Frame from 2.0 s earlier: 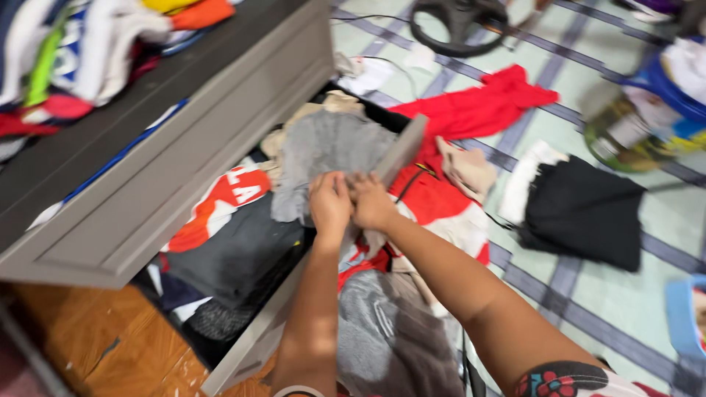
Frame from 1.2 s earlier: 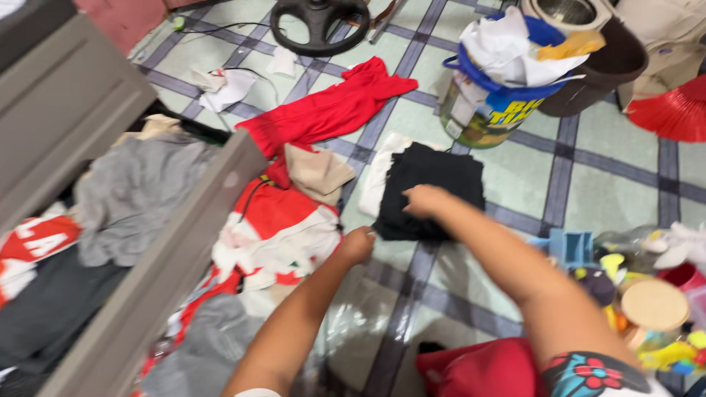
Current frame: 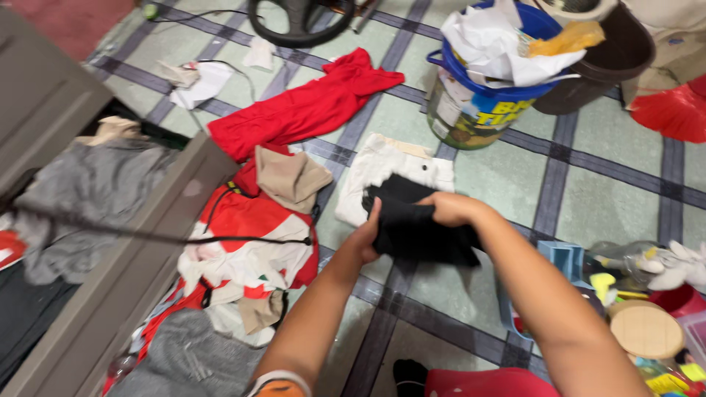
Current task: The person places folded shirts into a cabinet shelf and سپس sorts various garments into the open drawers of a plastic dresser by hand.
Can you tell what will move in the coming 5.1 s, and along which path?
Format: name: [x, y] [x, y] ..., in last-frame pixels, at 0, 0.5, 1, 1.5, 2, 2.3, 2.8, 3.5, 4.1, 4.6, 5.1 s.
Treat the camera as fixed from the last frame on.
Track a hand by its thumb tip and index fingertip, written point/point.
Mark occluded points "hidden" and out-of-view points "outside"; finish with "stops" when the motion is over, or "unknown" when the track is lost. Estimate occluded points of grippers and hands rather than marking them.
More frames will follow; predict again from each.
folded black garment: [421, 224] [352, 306] [96, 259] [3, 128] [114, 168] [131, 168] [153, 164] [96, 169] stops
folded black garment: hidden [250, 332] outside outside outside [50, 305] [57, 300] outside stops
left hand: [377, 200]/[407, 215] [246, 299]/[262, 290] outside outside outside [36, 371]/[38, 373] [30, 341]/outside [32, 290]/outside [49, 277]/outside [212, 274]/[223, 258] [364, 193]/[355, 180]
right hand: [432, 218]/[407, 210] [330, 287]/[309, 280] [118, 243]/[121, 222] [109, 181]/[31, 168] [124, 219]/[146, 206] [157, 220]/[161, 200] [194, 206]/[173, 150] [11, 274]/[3, 227] [80, 262]/[62, 242] [291, 273]/[271, 264] [401, 179]/[392, 173]

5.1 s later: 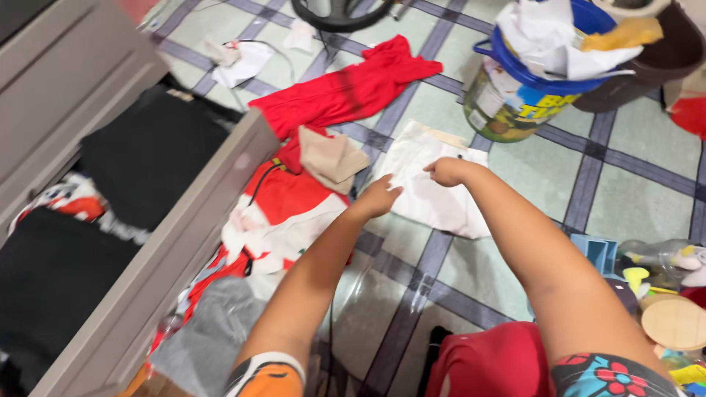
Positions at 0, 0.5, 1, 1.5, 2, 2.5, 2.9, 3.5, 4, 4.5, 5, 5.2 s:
folded white shorts: [432, 182] [432, 187] [456, 185] [244, 300] [6, 250] [36, 281] [65, 286] [71, 288] [70, 287] [61, 288] [68, 285] [50, 290]
left hand: [399, 189]/[389, 177] [390, 203]/[376, 208] [410, 233]/[419, 220] [149, 325]/[165, 300] outside [40, 342]/outside [45, 278]/[16, 279] [64, 280]/[34, 281] [56, 261]/[39, 253] [32, 266]/[2, 285] [61, 270]/[19, 288] [61, 269]/[13, 288]
right hand: [433, 176]/[423, 170] [460, 178]/[450, 168] [419, 256]/[422, 251] [205, 370]/[186, 298] [15, 292]/[15, 245] [102, 308]/[114, 278] [58, 268]/[52, 238] [76, 259]/[62, 240] [53, 247]/[55, 226] [62, 249]/[67, 209] [78, 244]/[86, 205] [130, 249]/[114, 233]

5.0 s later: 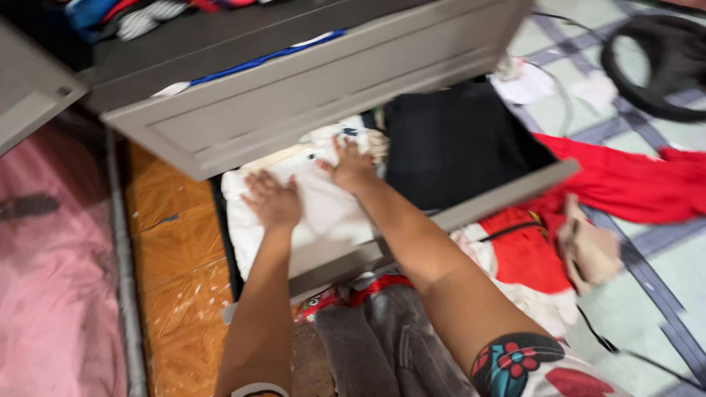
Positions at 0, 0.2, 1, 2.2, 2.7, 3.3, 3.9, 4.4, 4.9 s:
beige trousers: [590, 248] [590, 248] [620, 229] [574, 261] [463, 320] [486, 287] [499, 283] [480, 309] [473, 373]
left hand: [291, 178]/[258, 170] [292, 177]/[256, 168] [458, 264]/[449, 241] [437, 296]/[426, 271] [270, 358]/[238, 367] [463, 287]/[429, 255] [275, 284]/[257, 271] [311, 335]/[298, 314] [554, 332]/[523, 282]
right hand: [316, 167]/[335, 138] [357, 204]/[353, 181] [626, 221]/[608, 216] [680, 177]/[670, 151] [512, 274]/[499, 247] [536, 283]/[532, 260] [665, 207]/[696, 211] [623, 205]/[619, 196] [517, 325]/[522, 307]

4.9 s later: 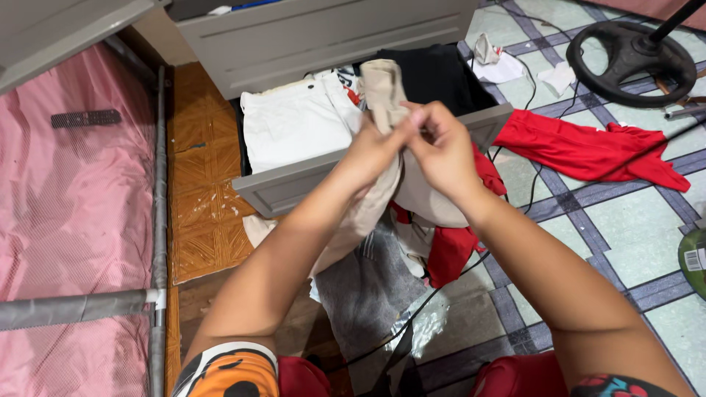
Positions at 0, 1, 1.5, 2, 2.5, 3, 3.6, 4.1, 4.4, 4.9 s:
beige trousers: [381, 165] [291, 112] [240, 128] [322, 153] [340, 235] [351, 231] [365, 232] [352, 236] stops
left hand: [412, 119]/[413, 116] [138, 30]/outside [6, 79]/[22, 46] [99, 171]/[124, 138] [279, 265]/[268, 260] [301, 227]/[304, 218] [247, 217]/[252, 209] [239, 229]/[243, 218] [240, 230]/[233, 212] [230, 226]/[222, 221]
right hand: [402, 131]/[403, 116] [332, 196]/[330, 184] [418, 171]/[421, 170] [480, 200]/[479, 198] [440, 213]/[447, 216] [451, 219]/[446, 200] [494, 215]/[494, 212] [451, 198]/[449, 187] [465, 209]/[462, 199] [443, 207]/[442, 189]

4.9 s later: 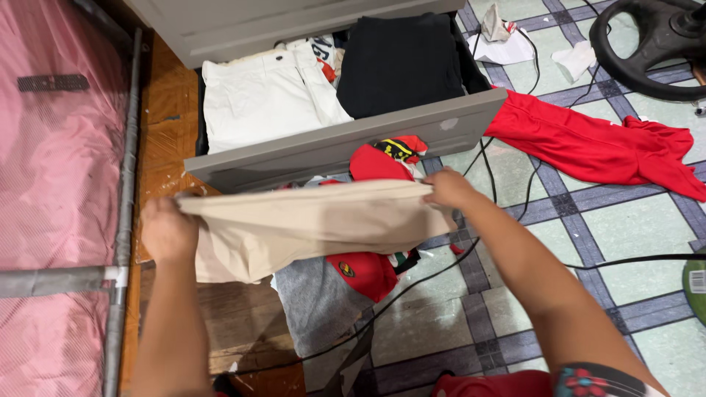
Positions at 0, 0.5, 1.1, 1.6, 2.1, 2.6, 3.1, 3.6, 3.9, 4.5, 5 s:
beige trousers: [320, 224] [451, 196] [343, 211] [342, 194] [368, 201] [367, 207] [317, 197] [308, 181] [261, 164] [239, 15] [258, 82]
left hand: [183, 210]/[173, 204] [337, 178]/[333, 149] [315, 200]/[319, 199] [381, 167]/[388, 161] [315, 203]/[315, 202] [373, 232]/[377, 220] [395, 253]/[381, 241] [291, 176]/[309, 182] [201, 70]/[234, 93] [206, 77]/[214, 81] [251, 108]/[243, 106]
right hand: [423, 202]/[425, 181] [605, 164]/[607, 154] [388, 173]/[385, 163] [360, 234]/[360, 223] [418, 236]/[415, 217] [446, 211]/[462, 207] [341, 229]/[346, 190] [403, 197]/[412, 151] [349, 158]/[355, 121] [329, 67]/[302, 44] [294, 96]/[282, 72]

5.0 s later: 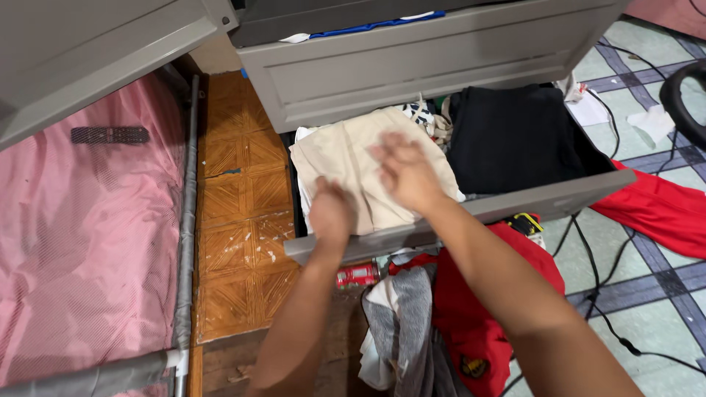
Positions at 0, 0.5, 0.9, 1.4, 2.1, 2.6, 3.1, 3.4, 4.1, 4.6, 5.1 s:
beige trousers: [370, 171] [358, 158] [360, 164] [375, 181] stops
red shorts with black waistband: [485, 309] [485, 309] [485, 309] [485, 309] [465, 324] [430, 312] [442, 335] [435, 310] [455, 350] [659, 352] [435, 343]
left hand: [335, 186]/[322, 182] [349, 156]/[328, 134] [352, 158]/[325, 135] [389, 246]/[390, 242] [386, 290]/[400, 280] [404, 287]/[403, 269] [458, 298]/[456, 275] [370, 218]/[363, 208] [455, 316]/[456, 257] [557, 262]/[612, 237] [365, 335]/[385, 316]
right hand: [384, 174]/[374, 149] [366, 154]/[373, 126] [368, 160]/[393, 126] [446, 239]/[457, 211] [422, 333]/[422, 303] [466, 308]/[492, 304] [465, 305]/[470, 279] [510, 312]/[511, 289] [499, 338]/[476, 288] outside outside/[451, 377]

